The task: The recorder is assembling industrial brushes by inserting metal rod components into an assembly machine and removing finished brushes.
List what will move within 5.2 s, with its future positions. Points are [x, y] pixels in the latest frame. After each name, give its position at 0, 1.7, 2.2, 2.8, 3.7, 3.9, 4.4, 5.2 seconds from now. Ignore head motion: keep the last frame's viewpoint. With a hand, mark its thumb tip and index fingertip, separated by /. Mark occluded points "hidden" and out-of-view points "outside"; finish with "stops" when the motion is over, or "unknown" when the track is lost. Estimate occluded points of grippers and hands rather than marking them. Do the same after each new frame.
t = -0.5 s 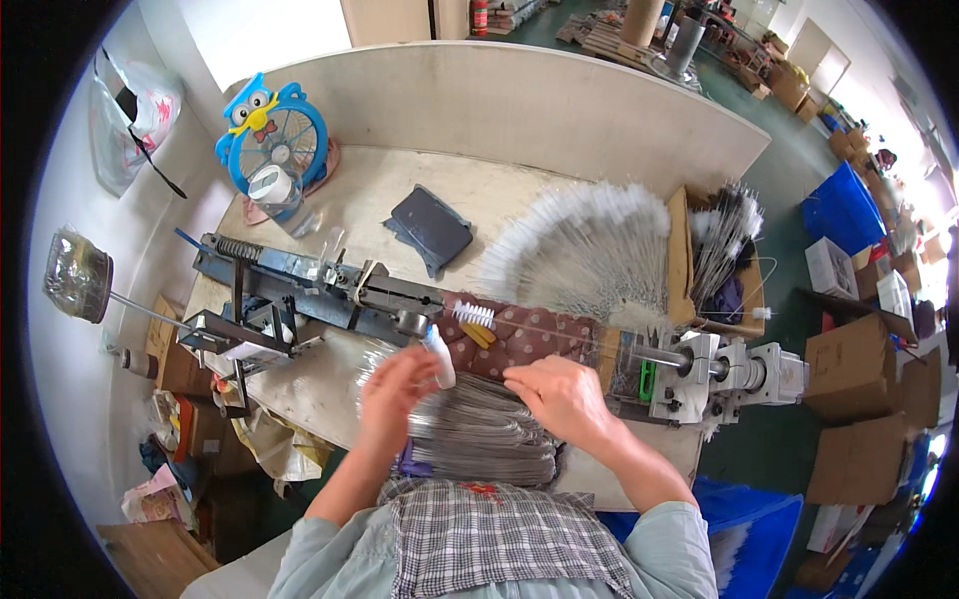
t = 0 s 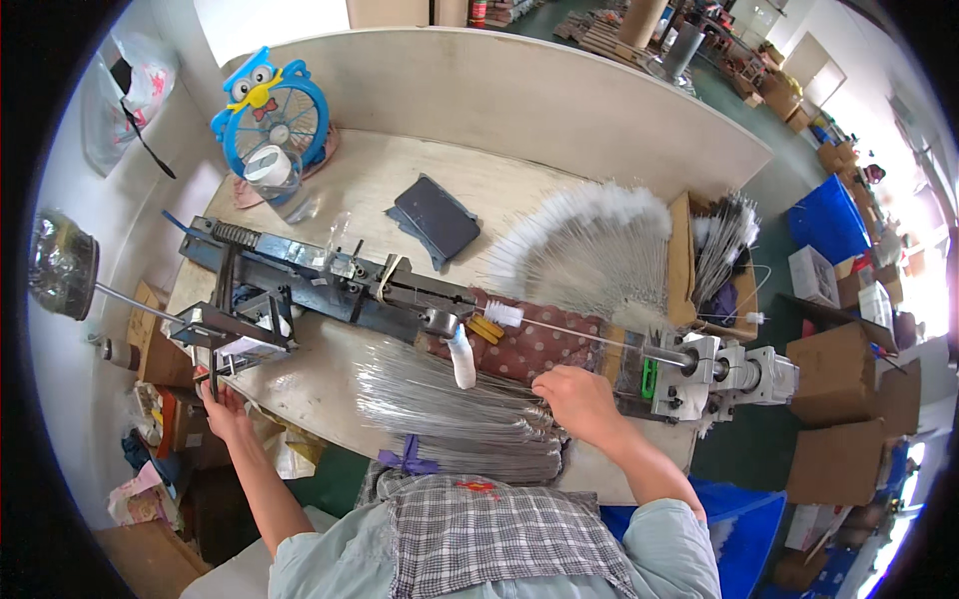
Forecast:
white-bristled wire brush: [547, 326] [545, 291] hidden hidden hidden hidden hidden hidden
thin metal wire rod: hidden [626, 336] [564, 334] [571, 328] [562, 328] stops
small yellow bristle clip: [484, 328] [484, 328] [484, 328] [484, 328] [477, 357] [482, 354] [507, 349] [538, 315]
left hand: [200, 384]/[210, 382] [568, 301]/[571, 294] [379, 330]/[411, 348] [467, 341]/[458, 354] [296, 352]/[310, 355] [268, 391]/[265, 390] [305, 351]/[326, 348] [470, 351]/[480, 361]
right hand: [541, 390]/[541, 391] [617, 340]/[616, 333] [454, 312]/[464, 306] [482, 304]/[482, 294] [476, 351]/[477, 333] [477, 361]/[478, 345] [516, 353]/[526, 341] [563, 321]/[561, 304]

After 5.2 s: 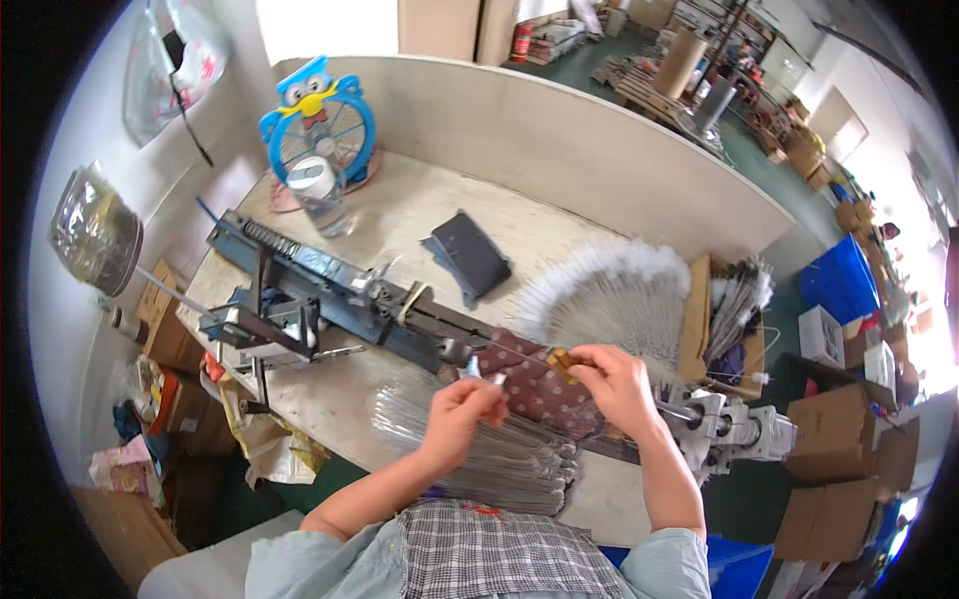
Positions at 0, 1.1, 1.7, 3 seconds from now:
small yellow bristle clip: [560, 362] [528, 359] [524, 360] [520, 355]
tuft of white bristles: [496, 380] [514, 350] stops
left hand: [492, 389]/[500, 399] [509, 359]/[518, 373] [485, 351]/[506, 353] [502, 358]/[512, 351]
right hand: [582, 370]/[582, 354] [533, 351]/[536, 343] [519, 362]/[528, 339] [529, 375]/[533, 352]

